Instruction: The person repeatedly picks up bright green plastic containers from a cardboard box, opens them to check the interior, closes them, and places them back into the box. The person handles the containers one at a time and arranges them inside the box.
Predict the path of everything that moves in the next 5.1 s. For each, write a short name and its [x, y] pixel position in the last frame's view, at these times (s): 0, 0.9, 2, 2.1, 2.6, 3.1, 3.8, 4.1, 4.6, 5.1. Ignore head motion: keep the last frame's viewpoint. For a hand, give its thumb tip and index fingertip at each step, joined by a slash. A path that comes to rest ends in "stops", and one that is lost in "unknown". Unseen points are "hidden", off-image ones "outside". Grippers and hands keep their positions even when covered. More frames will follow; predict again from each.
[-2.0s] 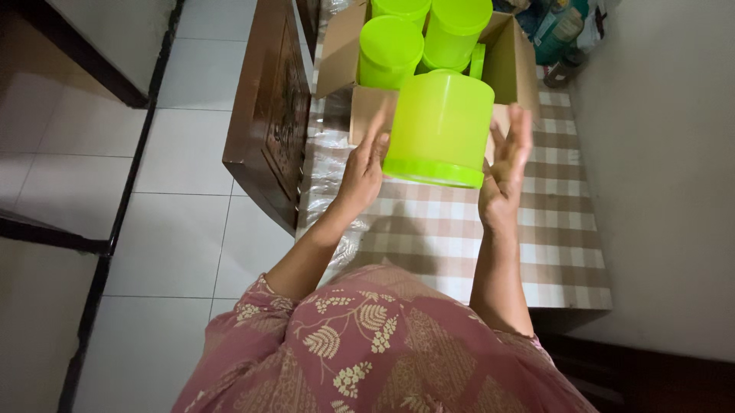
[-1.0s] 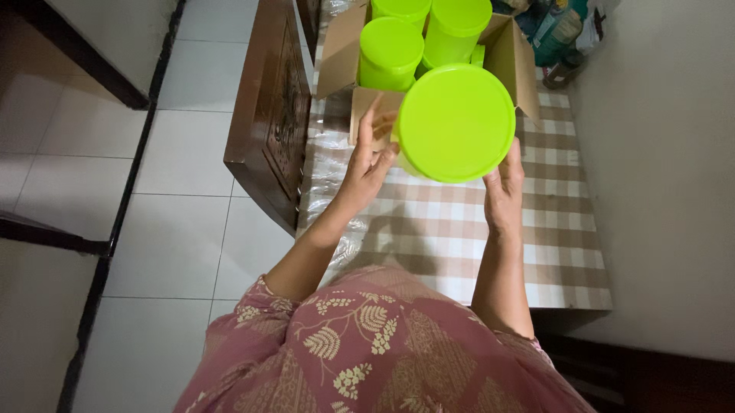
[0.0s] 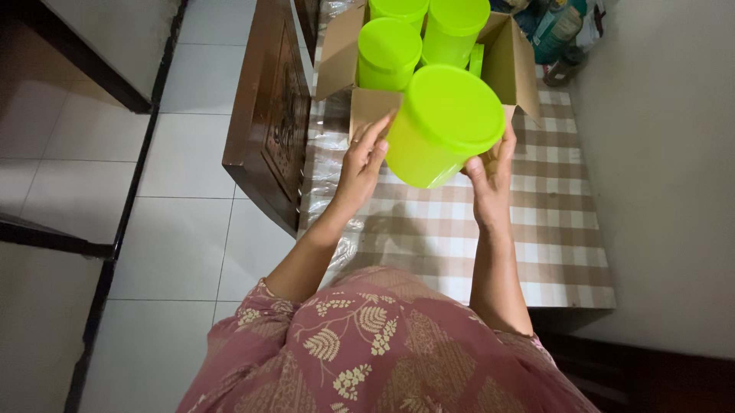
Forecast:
translucent green plastic container: [434, 140] [388, 130] [396, 142] [394, 140] [398, 145] [398, 150] [399, 152] [404, 150] [396, 144] [363, 124]
round green plastic lid: [455, 108] [438, 123] [444, 147] [443, 143] [445, 150] [445, 157] [446, 158] [458, 161] [495, 155] [459, 132]
left hand: [390, 140]/[388, 113] [353, 137]/[376, 111] [357, 138]/[386, 123] [355, 136]/[381, 118] [359, 138]/[387, 122] [360, 133]/[394, 127] [360, 134]/[393, 129] [348, 127]/[399, 129] [330, 125]/[385, 115] [312, 129]/[349, 106]
right hand: [465, 157]/[503, 113] [487, 151]/[491, 105] [425, 206]/[462, 113] [427, 200]/[473, 103] [416, 206]/[459, 114] [413, 210]/[450, 123] [412, 209]/[455, 122] [433, 216]/[480, 123] [556, 174]/[526, 109] [511, 137]/[507, 111]

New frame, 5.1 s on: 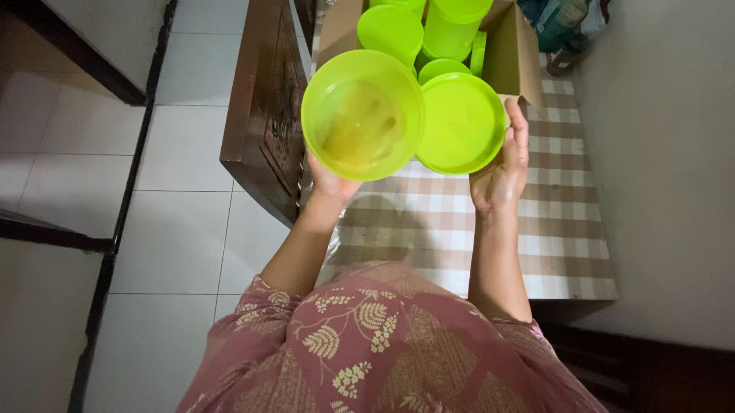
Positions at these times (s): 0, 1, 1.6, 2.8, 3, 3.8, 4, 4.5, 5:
translucent green plastic container: [363, 116] [396, 115] [438, 96] [435, 106] [437, 106] [436, 111] [436, 112] [445, 107] [426, 89]
round green plastic lid: [461, 123] [472, 101] [512, 89] [513, 90] [515, 90] [514, 91] [513, 92] [521, 90] [514, 91]
left hand: [310, 122]/[348, 98] [320, 109]/[357, 83] [371, 114]/[356, 77] [378, 124]/[336, 82] [375, 128]/[366, 92] [380, 128]/[373, 91] [379, 127]/[365, 90] [390, 144]/[380, 105] [379, 131]/[376, 112]
right hand: [515, 128]/[511, 101] [429, 157]/[470, 106] [448, 150]/[492, 109] [451, 153]/[493, 116] [454, 155]/[497, 115] [457, 155]/[500, 115] [458, 156]/[500, 115] [465, 149]/[510, 115] [491, 159]/[534, 107]

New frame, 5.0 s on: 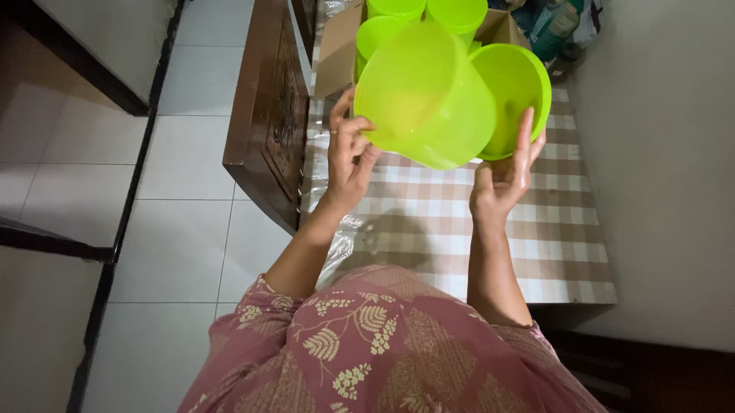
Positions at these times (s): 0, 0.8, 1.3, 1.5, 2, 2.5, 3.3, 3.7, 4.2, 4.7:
translucent green plastic container: [424, 96] [374, 72] [394, 78] [402, 80] [409, 76] [406, 80] [394, 110] [400, 121] [396, 111] [397, 102]
round green plastic lid: [509, 99] [522, 101] [522, 96] [533, 95] [531, 94] [530, 94] [492, 103] [471, 110] [456, 105] [468, 99]
left hand: [378, 137]/[375, 119] [326, 121]/[332, 96] [339, 125]/[346, 101] [348, 125]/[355, 101] [356, 122]/[367, 102] [348, 122]/[363, 110] [336, 114]/[352, 110] [358, 113]/[370, 110] [409, 143]/[403, 138] [405, 151]/[406, 144]
right hand: [488, 165]/[529, 113] [511, 153]/[506, 130] [506, 154]/[485, 150] [504, 154]/[485, 149] [503, 148]/[487, 147] [505, 145]/[494, 139] [482, 142]/[472, 139] [461, 146]/[456, 144] [457, 148]/[465, 138] [464, 151]/[466, 137]

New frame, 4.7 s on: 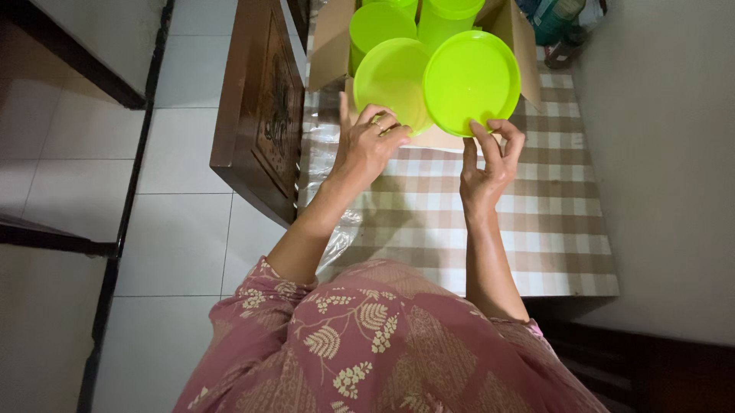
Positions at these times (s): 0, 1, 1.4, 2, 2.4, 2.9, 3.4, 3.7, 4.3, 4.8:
translucent green plastic container: [397, 87] [411, 106] [411, 111] [411, 130] [412, 127] [411, 120] [396, 119] [392, 117] [388, 125] [386, 127]
round green plastic lid: [472, 84] [470, 90] [466, 97] [436, 104] [443, 99] [451, 94] [438, 91] [476, 101] [437, 116] [423, 125]
left hand: [406, 140]/[407, 132] [403, 148]/[415, 140] [402, 148]/[415, 135] [403, 147]/[417, 133] [404, 149]/[418, 137] [374, 117]/[356, 84] [337, 117]/[393, 111] [332, 118]/[376, 108] [336, 119]/[379, 107] [343, 120]/[380, 105]
right hand: [467, 139]/[470, 125] [460, 138]/[462, 126] [460, 139]/[463, 124] [424, 161]/[430, 122] [427, 162]/[430, 138] [431, 155]/[441, 146] [439, 158]/[435, 149] [485, 140]/[482, 141] [471, 134]/[475, 119] [446, 144]/[457, 118]

